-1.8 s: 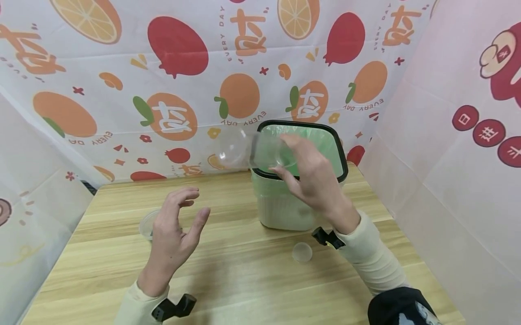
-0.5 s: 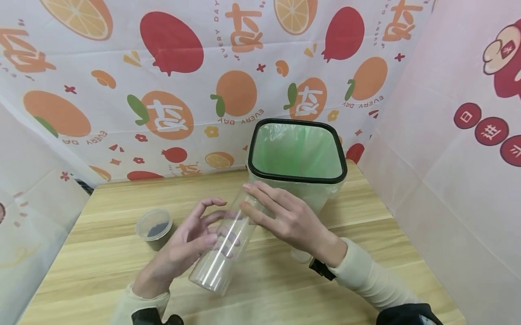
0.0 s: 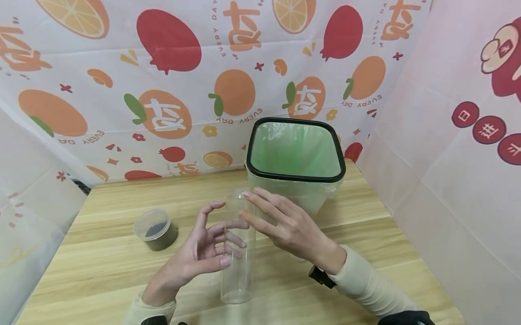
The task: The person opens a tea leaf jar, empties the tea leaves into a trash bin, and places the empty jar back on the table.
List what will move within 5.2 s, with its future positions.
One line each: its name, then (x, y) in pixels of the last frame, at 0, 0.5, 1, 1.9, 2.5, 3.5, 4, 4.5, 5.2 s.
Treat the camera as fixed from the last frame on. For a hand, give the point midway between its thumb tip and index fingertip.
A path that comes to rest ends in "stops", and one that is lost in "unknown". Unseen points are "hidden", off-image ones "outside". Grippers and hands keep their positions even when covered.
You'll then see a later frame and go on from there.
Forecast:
small translucent bottle cap: (300, 254) (300, 254) (300, 254) (298, 252) (297, 251) (288, 229) (280, 217) (267, 214) (251, 228)
left hand: (213, 230) (214, 237) (215, 241) (222, 246) (227, 249) (226, 247) (227, 245) stops
right hand: (235, 216) (264, 203) (278, 210) (276, 242) (278, 252) (270, 228) (261, 216) (246, 215) (232, 230)

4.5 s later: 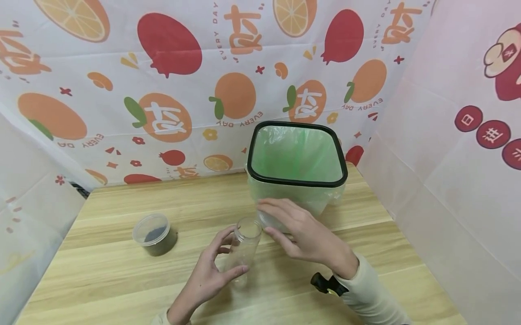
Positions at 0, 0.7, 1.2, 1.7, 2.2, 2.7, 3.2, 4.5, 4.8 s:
small translucent bottle cap: (269, 219) (252, 233) (257, 233) (257, 237) (259, 234) (263, 234) (263, 236) (263, 232) (266, 230)
right hand: (247, 220) (232, 235) (233, 235) (238, 223) (243, 237) (244, 237) (253, 234) (241, 229) (245, 228)

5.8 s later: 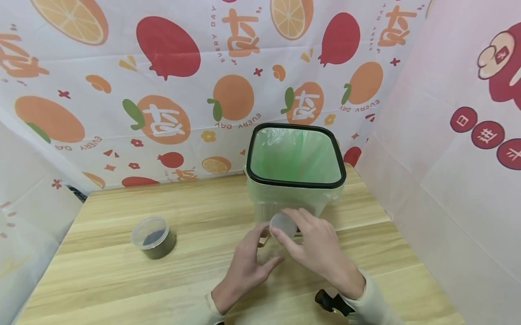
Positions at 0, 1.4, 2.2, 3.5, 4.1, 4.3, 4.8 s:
tall clear plastic bottle: (272, 246) (282, 254) (280, 256) (288, 245) (290, 241) stops
small translucent bottle cap: (282, 227) (295, 240) (289, 242) (330, 239) (333, 246) (333, 249) (333, 252)
left hand: (265, 242) (282, 251) (272, 251) (282, 250) (286, 246) stops
right hand: (264, 222) (275, 240) (270, 244) (314, 243) (317, 250) (317, 252) (317, 255)

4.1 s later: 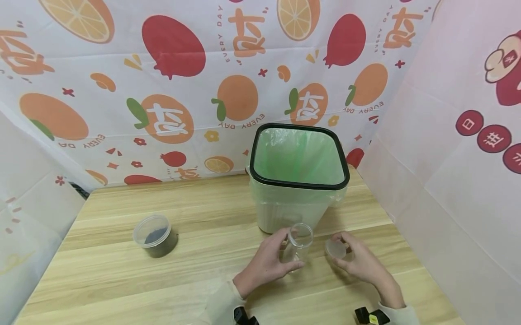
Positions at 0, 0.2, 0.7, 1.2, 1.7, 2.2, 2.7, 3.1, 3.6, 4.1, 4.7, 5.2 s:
left hand: (288, 248) (289, 249) (289, 250) (287, 251) (274, 251) (246, 245) (211, 250) (185, 256) (145, 266) (104, 288) (79, 304) (72, 310)
right hand: (319, 252) (319, 254) (319, 257) (317, 257) (325, 239) (322, 217) (264, 231) (217, 241) (185, 233) (167, 231) (139, 234) (132, 236)

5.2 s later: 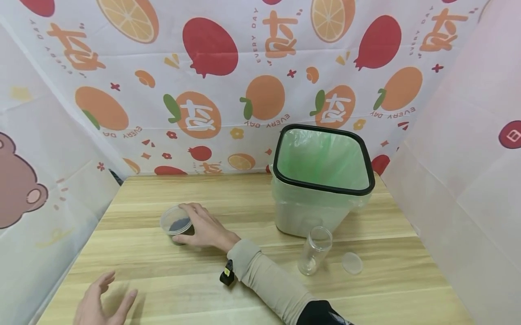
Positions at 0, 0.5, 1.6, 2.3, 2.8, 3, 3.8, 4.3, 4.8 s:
clear jar of dark tea leaves: (179, 225) (178, 225) (195, 215) (212, 216) (224, 219) (228, 219) (235, 222) (233, 223) (232, 226)
translucent tea jar lid: (176, 218) (176, 219) (194, 206) (213, 206) (230, 207) (236, 208) (249, 209) (248, 212) (246, 213)
left hand: (106, 283) (111, 281) (148, 257) (182, 236) (199, 227) (205, 225) (220, 223) stops
right hand: (160, 223) (159, 222) (177, 207) (196, 205) (211, 203) (216, 204) (229, 207) (227, 210) (223, 207)

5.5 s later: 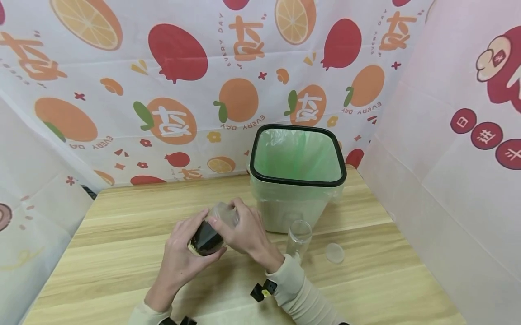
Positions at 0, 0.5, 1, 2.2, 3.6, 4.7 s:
clear jar of dark tea leaves: (211, 234) (207, 237) (204, 239) (205, 241) (203, 244) (199, 248)
translucent tea jar lid: (223, 216) (222, 220) (221, 223) (223, 227) (221, 224) (224, 233)
left hand: (201, 231) (199, 234) (196, 238) (197, 239) (195, 240) (192, 248)
right hand: (204, 215) (203, 220) (201, 220) (202, 229) (193, 218) (197, 239)

